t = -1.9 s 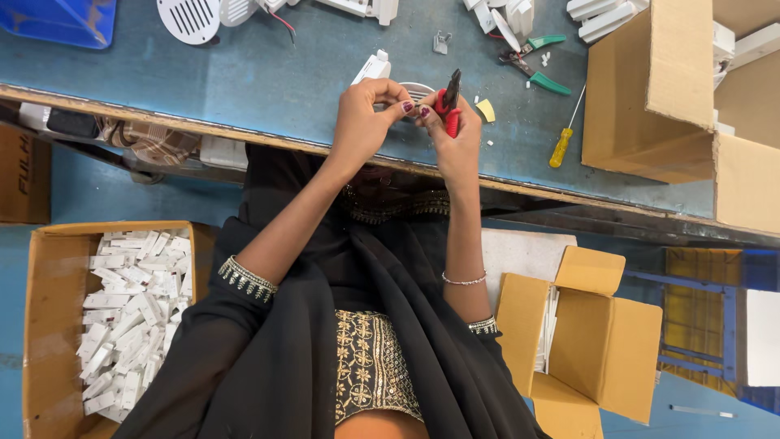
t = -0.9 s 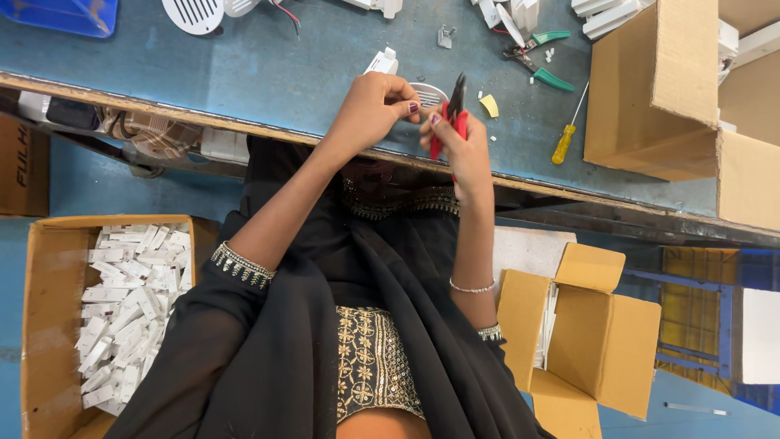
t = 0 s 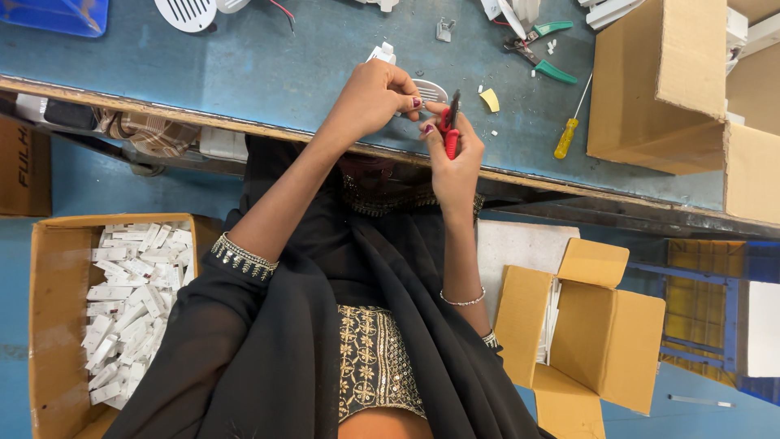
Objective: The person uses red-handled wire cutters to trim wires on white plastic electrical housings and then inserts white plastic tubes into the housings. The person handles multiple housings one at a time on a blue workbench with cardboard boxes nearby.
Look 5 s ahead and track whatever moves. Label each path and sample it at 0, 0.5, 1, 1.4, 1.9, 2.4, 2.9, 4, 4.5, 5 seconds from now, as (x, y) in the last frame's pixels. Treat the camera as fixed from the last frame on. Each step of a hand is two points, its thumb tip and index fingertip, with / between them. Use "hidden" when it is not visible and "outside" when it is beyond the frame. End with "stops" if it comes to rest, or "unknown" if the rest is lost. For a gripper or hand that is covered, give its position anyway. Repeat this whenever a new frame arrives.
red-handled wire cutters: (451, 126) (448, 126) (438, 146) (420, 158) (422, 158) (424, 158) (423, 158) (523, 108) (520, 107) (527, 103)
white plastic housing with slotted disc: (403, 76) (404, 75) (405, 78) (409, 82) (410, 82) (410, 82) (408, 83) (401, 28) hidden hidden
white plastic housing with slotted disc: (511, 10) (511, 10) (511, 10) (511, 10) (511, 10) (511, 10) (511, 10) (511, 10) (511, 10) outside
left hand: (416, 100)/(417, 103) (415, 97)/(417, 102) (416, 103)/(418, 106) (412, 113)/(414, 116) (411, 115)/(414, 118) (411, 117)/(414, 119) (412, 117)/(414, 120) outside unknown
right hand: (428, 125)/(428, 106) (427, 127)/(432, 100) (424, 145)/(413, 143) (409, 159)/(398, 161) (413, 157)/(400, 158) (414, 157)/(401, 159) (415, 157)/(402, 164) (526, 97)/(519, 85) (512, 99)/(507, 89) (517, 96)/(514, 85)

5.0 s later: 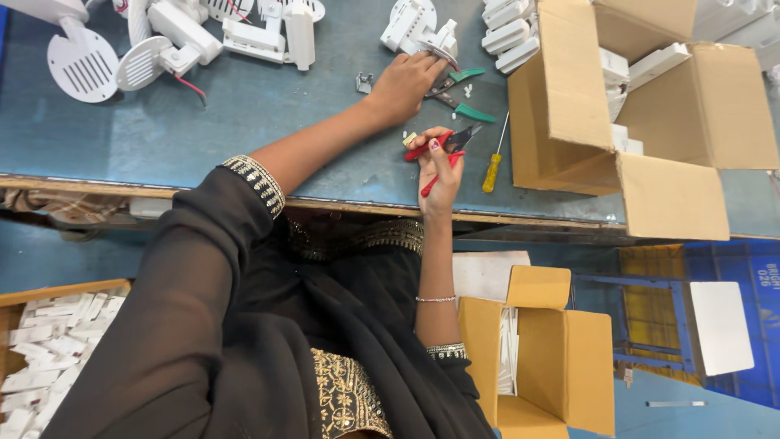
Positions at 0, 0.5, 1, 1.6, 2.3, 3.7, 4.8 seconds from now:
red-handled wire cutters: (445, 149) (448, 147) (445, 151) (424, 163) (434, 195) (426, 207) (402, 235)
white plastic housing with slotted disc: (420, 33) (423, 23) (398, 72) (346, 171) (330, 184) (331, 177) (337, 171)
left hand: (420, 90)/(443, 64) (428, 44)/(432, 41) unknown
right hand: (434, 144)/(430, 134) (437, 141)/(434, 132) (437, 144)/(434, 135) (404, 166)/(404, 155) (414, 190)/(412, 192) (407, 197)/(404, 196) (395, 226)/(382, 230)

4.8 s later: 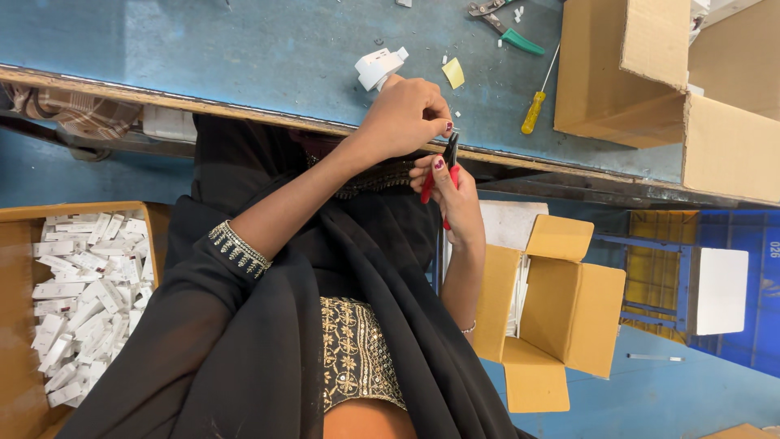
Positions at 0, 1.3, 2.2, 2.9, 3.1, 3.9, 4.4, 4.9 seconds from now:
red-handled wire cutters: (444, 171) (461, 168) (465, 170) (484, 86) (524, 96) (519, 91) (419, 93) (430, 93)
white plastic housing with slotted disc: (392, 85) (391, 87) outside outside stops
white plastic housing with slotted disc: outside outside outside outside outside outside (359, 55) (363, 42)
left hand: (445, 126)/(442, 128) (443, 125)/(443, 129) outside (457, 118)/(448, 128) (476, 20)/(455, 1) outside (348, 71)/(355, 64) (399, 89)/(413, 64)
right hand: (439, 160)/(421, 164) (456, 148)/(444, 175) (476, 149)/(452, 154) (474, 100)/(473, 69) (501, 90)/(526, 65) (490, 87)/(522, 63) (397, 107)/(403, 92) (420, 99)/(433, 73)

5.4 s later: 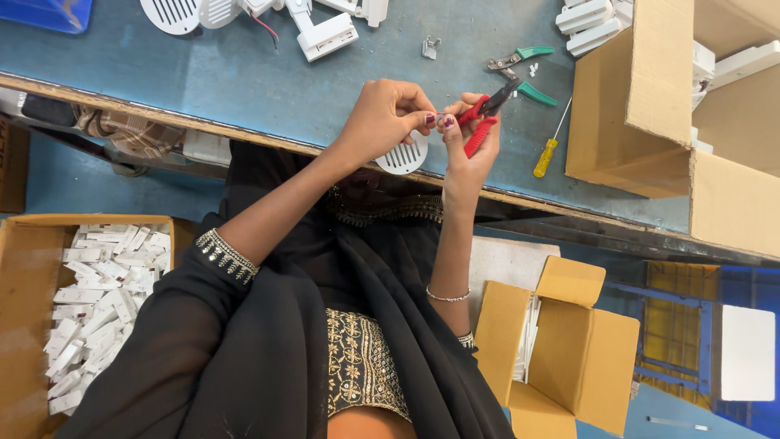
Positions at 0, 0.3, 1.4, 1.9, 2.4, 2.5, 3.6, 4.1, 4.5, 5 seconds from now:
red-handled wire cutters: (483, 113) (481, 118) (489, 124) (436, 180) (436, 183) (436, 183) (520, 119) stops
white plastic housing with slotted disc: (400, 144) (399, 145) (397, 142) (390, 141) (390, 145) (390, 145) (346, 56) (322, 8) stops
left hand: (431, 114)/(431, 117) (432, 115)/(432, 119) (433, 133)/(436, 137) (424, 135)/(425, 143) (429, 144)/(430, 148) (429, 143)/(431, 148) unknown
right hand: (448, 118)/(467, 97) (444, 119)/(463, 102) (454, 129)/(471, 115) (425, 192)/(418, 176) (425, 193)/(418, 179) (424, 191)/(420, 185) (507, 116)/(515, 105) (509, 115)/(517, 103) (514, 115)/(520, 104) (506, 115)/(512, 104)

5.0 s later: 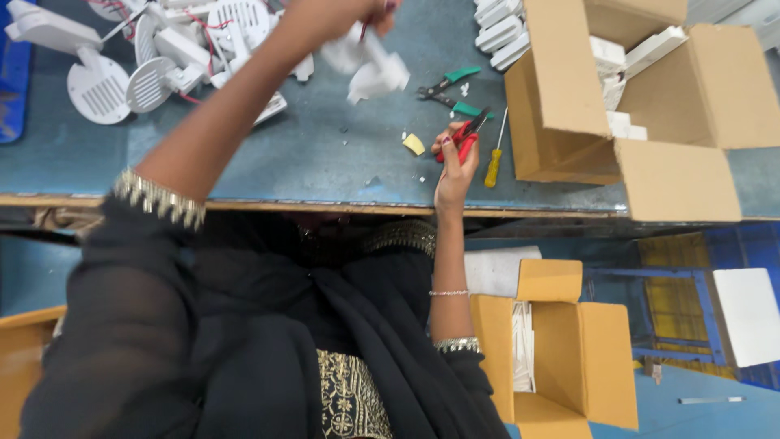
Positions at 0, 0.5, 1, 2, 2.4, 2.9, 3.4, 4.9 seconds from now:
red-handled wire cutters: (464, 137) (420, 139) (406, 205) (425, 211) (426, 210) (424, 210) (409, 215) (409, 221)
white plastic housing with slotted disc: (366, 61) (337, 155) (352, 168) (358, 171) (359, 171) (360, 171) (356, 171) (352, 170)
left hand: (386, 12)/(386, 12) (364, 144)/(373, 142) (383, 174)/(393, 178) (390, 175)/(399, 180) (393, 177)/(402, 180) (393, 177)/(402, 181) (388, 177)/(396, 184) (388, 179)/(393, 188)
right hand: (449, 137)/(453, 126) (397, 154)/(402, 132) (394, 224)/(388, 206) (400, 227)/(413, 179) (401, 225)/(414, 179) (400, 226)/(414, 177) (393, 233)/(391, 203) (399, 234)/(390, 221)

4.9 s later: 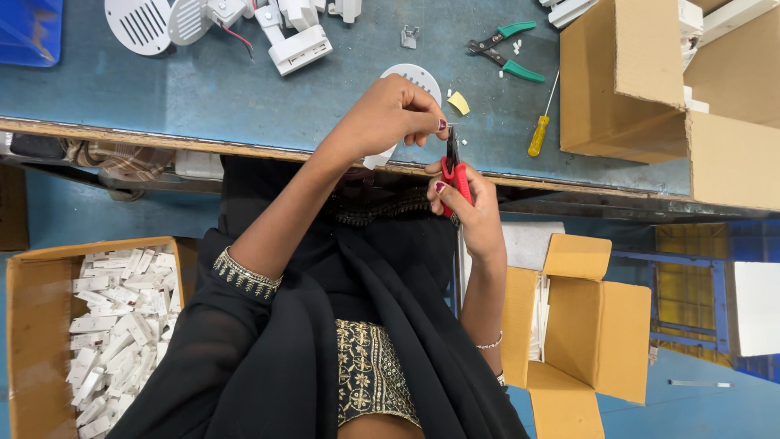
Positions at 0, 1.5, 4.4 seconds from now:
red-handled wire cutters: (452, 172) (453, 170) (513, 90)
right hand: (441, 185)/(431, 172) (439, 176)/(433, 179) (496, 91)/(500, 77)

